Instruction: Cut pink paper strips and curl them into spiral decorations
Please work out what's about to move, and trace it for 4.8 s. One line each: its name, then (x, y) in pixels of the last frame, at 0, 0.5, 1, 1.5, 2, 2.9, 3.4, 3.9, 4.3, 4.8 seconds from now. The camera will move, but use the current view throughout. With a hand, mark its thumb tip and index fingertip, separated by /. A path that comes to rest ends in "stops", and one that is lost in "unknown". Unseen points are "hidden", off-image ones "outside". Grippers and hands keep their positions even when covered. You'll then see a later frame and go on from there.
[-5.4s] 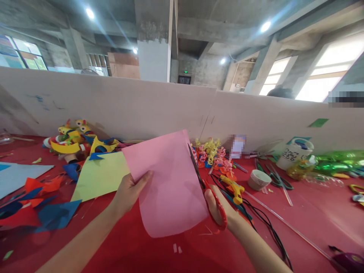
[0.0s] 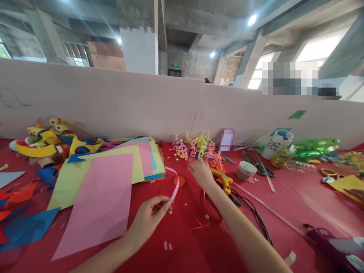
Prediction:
thin pink paper strip: (177, 182) (177, 193) (191, 217) (199, 237) (194, 245) (163, 200) (185, 223) (178, 226) (164, 235) (150, 238)
left hand: (170, 201)/(172, 208) (175, 218)/(177, 221) (160, 196)/(163, 196) (161, 202)/(163, 205) (159, 205)/(159, 213) (156, 203)/(162, 198) (159, 201)/(163, 198) (162, 192)/(162, 189) (161, 190)/(160, 186) (160, 192)/(161, 191)
right hand: (191, 167)/(189, 169) (173, 182)/(173, 187) (180, 197)/(179, 204) (169, 201)/(167, 200) (168, 203)/(168, 203) (167, 199)/(166, 199) (166, 201)/(166, 202) (165, 189)/(166, 192) (167, 192)/(164, 189) (163, 194)/(162, 194)

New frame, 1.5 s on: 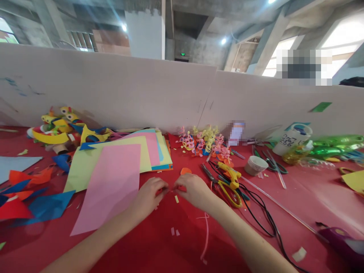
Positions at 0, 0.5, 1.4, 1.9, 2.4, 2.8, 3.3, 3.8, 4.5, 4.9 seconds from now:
thin pink paper strip: (207, 226) (202, 233) (170, 189) (193, 212) (186, 214) (173, 222) (160, 224) (158, 224) (145, 226) (145, 222)
left hand: (168, 190)/(169, 194) (165, 193)/(166, 201) (163, 191)/(169, 188) (166, 190)/(170, 187) (169, 182)/(169, 179) (168, 179)/(166, 175) (167, 181)/(168, 181) (168, 185)/(171, 182) stops
right hand: (175, 190)/(174, 189) (175, 193)/(174, 192) (173, 189)/(172, 188) (172, 190)/(173, 191) (172, 179)/(173, 182) (173, 182)/(170, 179) (169, 183)/(169, 184) (172, 181)/(172, 180) (171, 183)/(170, 183) (170, 182)/(170, 183)

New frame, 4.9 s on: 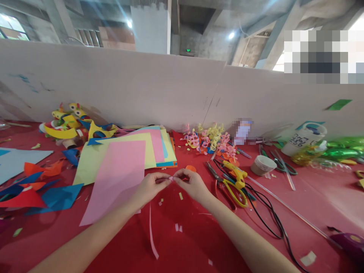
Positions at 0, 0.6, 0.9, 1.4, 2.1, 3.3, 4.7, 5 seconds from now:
thin pink paper strip: (151, 216) (152, 215) (154, 213) (147, 212) (131, 218) (141, 217) (156, 217) (147, 215)
left hand: (172, 181)/(174, 179) (174, 184)/(175, 185) (174, 183)/(176, 186) (173, 189)/(170, 194) (175, 199)/(174, 198) (174, 199)/(175, 200) (175, 190)/(174, 191) (170, 194)/(172, 193)
right hand: (174, 179)/(174, 180) (175, 183)/(174, 185) (177, 182)/(176, 185) (176, 190)/(177, 192) (175, 194)/(177, 196) (179, 194)/(177, 196) (173, 185)/(177, 187) (173, 184)/(178, 187)

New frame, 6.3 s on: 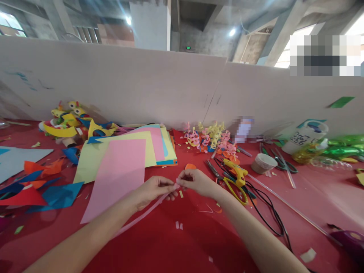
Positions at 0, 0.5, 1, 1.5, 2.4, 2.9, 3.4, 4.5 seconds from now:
thin pink paper strip: (144, 215) (141, 218) (139, 217) (142, 212) (142, 212) (143, 211) (175, 183) (173, 186)

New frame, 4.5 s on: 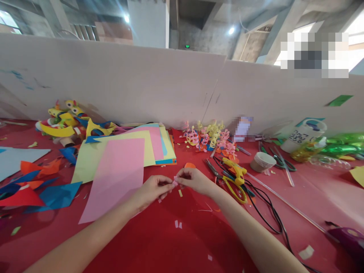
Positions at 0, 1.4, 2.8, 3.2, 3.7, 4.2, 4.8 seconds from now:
thin pink paper strip: (172, 185) (155, 209) (156, 210) (155, 209) (156, 205) (154, 210) (173, 184)
right hand: (174, 179)/(176, 182) (175, 184)/(177, 188) (178, 188)/(178, 186) (179, 190)/(177, 189) (179, 189)/(177, 188) (179, 185)/(179, 187) (223, 190)/(228, 189)

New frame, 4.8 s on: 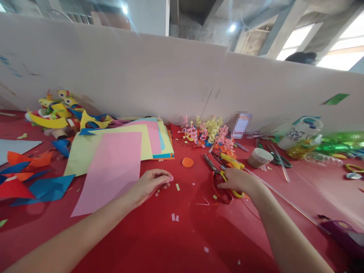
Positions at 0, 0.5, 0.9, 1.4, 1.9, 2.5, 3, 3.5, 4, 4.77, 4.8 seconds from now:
scissors with red and yellow handles: (220, 175) (210, 162) (196, 183) (195, 188) (196, 187) (196, 184) (211, 167) stops
thin pink paper strip: (170, 177) (164, 171) (162, 171) (121, 205) (121, 206) (121, 207) (145, 202) (140, 217) (139, 219) stops
left hand: (172, 177)/(172, 180) (168, 170)/(165, 175) (165, 171)/(165, 173) (164, 173)/(164, 176) (163, 173)/(164, 175) (165, 171)/(162, 175) (171, 175)/(172, 179) (176, 182)/(178, 186) stops
right hand: (220, 185)/(225, 183) (201, 170)/(201, 175) (186, 187)/(204, 194) (184, 197)/(203, 196) (184, 197)/(204, 194) (185, 191)/(204, 191) (212, 168)/(215, 168) (177, 182)/(176, 177) (177, 183)/(175, 181) (179, 182)/(174, 181) (179, 181)/(174, 181)

